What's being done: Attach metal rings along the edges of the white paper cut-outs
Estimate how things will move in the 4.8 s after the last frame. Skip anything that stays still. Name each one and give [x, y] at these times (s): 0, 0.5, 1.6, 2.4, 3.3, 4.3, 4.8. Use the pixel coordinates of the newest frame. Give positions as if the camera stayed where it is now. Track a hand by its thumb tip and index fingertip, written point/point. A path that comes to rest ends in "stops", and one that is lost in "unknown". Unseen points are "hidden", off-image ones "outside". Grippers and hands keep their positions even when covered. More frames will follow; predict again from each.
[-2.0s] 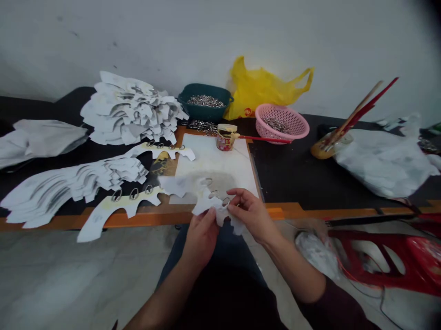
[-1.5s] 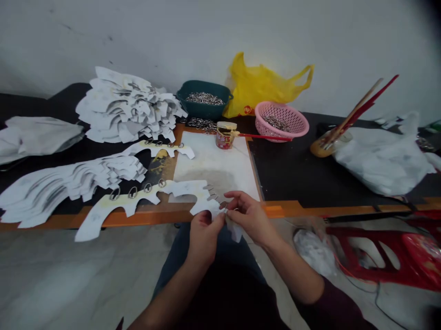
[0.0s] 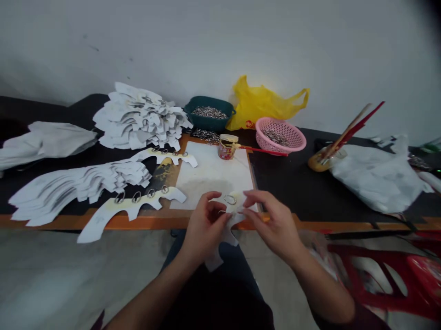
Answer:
white paper cut-out with metal rings: [230, 218] [229, 237] [220, 240] [220, 235] [219, 234] [223, 231] [236, 248]
left hand: [230, 213]/[222, 196] [228, 220]/[217, 208] [220, 210]/[208, 201] [221, 214]/[213, 206] [223, 218]/[210, 212] [223, 219]/[210, 215] [238, 233]/[222, 222]
right hand: [245, 208]/[242, 192] [235, 219]/[224, 200] [229, 214]/[224, 200] [226, 213]/[225, 196] [226, 215]/[229, 197] [227, 225]/[234, 198] [239, 235]/[240, 208]

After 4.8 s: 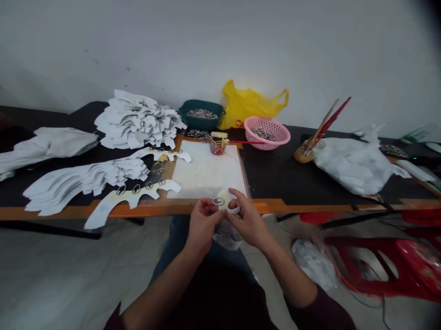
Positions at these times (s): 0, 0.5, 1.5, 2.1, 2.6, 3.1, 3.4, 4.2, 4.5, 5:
white paper cut-out with metal rings: [225, 224] [242, 228] [233, 205] [220, 177] [211, 178] [203, 184] stops
left hand: [226, 210]/[213, 204] [238, 212]/[228, 205] [232, 208]/[234, 209] [229, 187]/[229, 187] [228, 186]/[225, 185] [218, 194]/[217, 193] [218, 195]/[218, 193] [221, 193]/[222, 192] [221, 195]/[221, 192] [221, 195]/[219, 188]
right hand: [228, 213]/[228, 191] [240, 214]/[239, 196] [236, 203]/[229, 194] [237, 176]/[235, 177] [230, 180]/[229, 180] [222, 188]/[220, 190] stops

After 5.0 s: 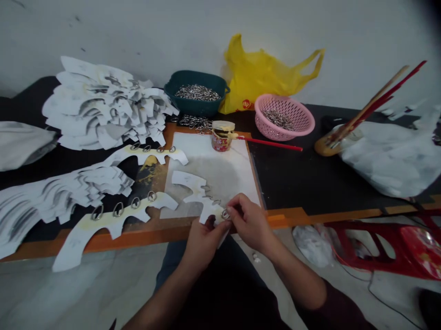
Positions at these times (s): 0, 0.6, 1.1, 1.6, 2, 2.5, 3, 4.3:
white paper cut-out with metal rings: [206, 204] [208, 204] [209, 207] [214, 202] [222, 200] [232, 209] [229, 221] [223, 238]
left hand: [231, 221]/[227, 206] [228, 218]/[226, 212] [227, 220]/[221, 206] [234, 215]/[222, 201] [239, 236]/[225, 205] [251, 198]/[247, 198] [243, 195]/[235, 200] [225, 221]/[217, 224]
right hand: [229, 208]/[228, 211] [228, 210]/[225, 213] [229, 214]/[223, 213] [242, 215]/[234, 209] [248, 201]/[247, 204] [251, 199]/[247, 198] [247, 205]/[241, 198] [231, 220]/[227, 222]

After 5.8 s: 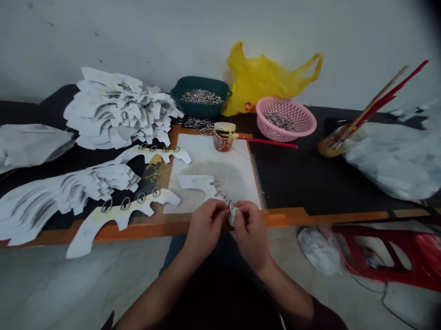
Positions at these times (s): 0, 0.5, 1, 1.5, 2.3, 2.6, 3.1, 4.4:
white paper cut-out with metal rings: [214, 193] [214, 197] [215, 198] [217, 196] [220, 198] [219, 197] [218, 196] [203, 193]
left hand: [226, 210]/[230, 212] [226, 214]/[225, 215] [227, 211]/[228, 214] [229, 209]/[224, 208] [229, 214]/[229, 217] [232, 215]/[227, 214] [230, 214]/[224, 209] [233, 201]/[238, 192]
right hand: [238, 210]/[236, 212] [236, 208]/[237, 211] [234, 210]/[235, 213] [238, 209]/[240, 212] [242, 215]/[240, 216] [244, 217]/[244, 219] [244, 218]/[245, 221] [245, 200]/[244, 201]

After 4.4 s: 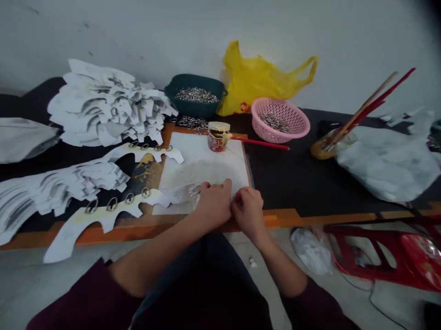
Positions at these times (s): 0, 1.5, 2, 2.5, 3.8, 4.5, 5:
white paper cut-out with metal rings: [195, 193] [196, 190] [196, 190] [198, 193] [199, 194] [199, 194] [212, 203]
left hand: [225, 202]/[231, 192] [226, 203]/[230, 201] [222, 202]/[228, 203] [224, 204]/[229, 204] [229, 204]/[230, 206] [223, 213]/[230, 210] [219, 226]/[224, 218]
right hand: [238, 201]/[237, 202] [234, 204]/[231, 202] [238, 203]/[232, 204] [238, 204]/[232, 203] [241, 208]/[233, 210] [234, 203]/[235, 205] [236, 209]/[243, 207]

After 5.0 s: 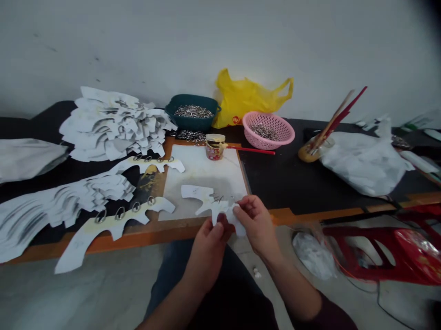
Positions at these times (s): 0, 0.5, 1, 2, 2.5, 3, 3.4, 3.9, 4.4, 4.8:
white paper cut-out with metal rings: [214, 204] [209, 209] [206, 210] [210, 217] [215, 220] [218, 214] [205, 209] [207, 212] [215, 209] [210, 212]
left hand: [221, 224]/[224, 218] [228, 220]/[223, 212] [222, 216]/[221, 213] [232, 236]/[229, 224] [222, 224]/[221, 214] [210, 231]/[202, 218] [214, 215]/[215, 211] [220, 219]/[209, 206] [223, 217]/[223, 215] [229, 223]/[227, 225]
right hand: [235, 208]/[240, 206] [237, 215]/[234, 214] [231, 221]/[230, 213] [226, 224]/[225, 213] [224, 217]/[223, 210] [224, 210]/[229, 209] [231, 208]/[228, 205] [225, 210]/[224, 213] [226, 205]/[226, 209] [225, 213]/[227, 216]

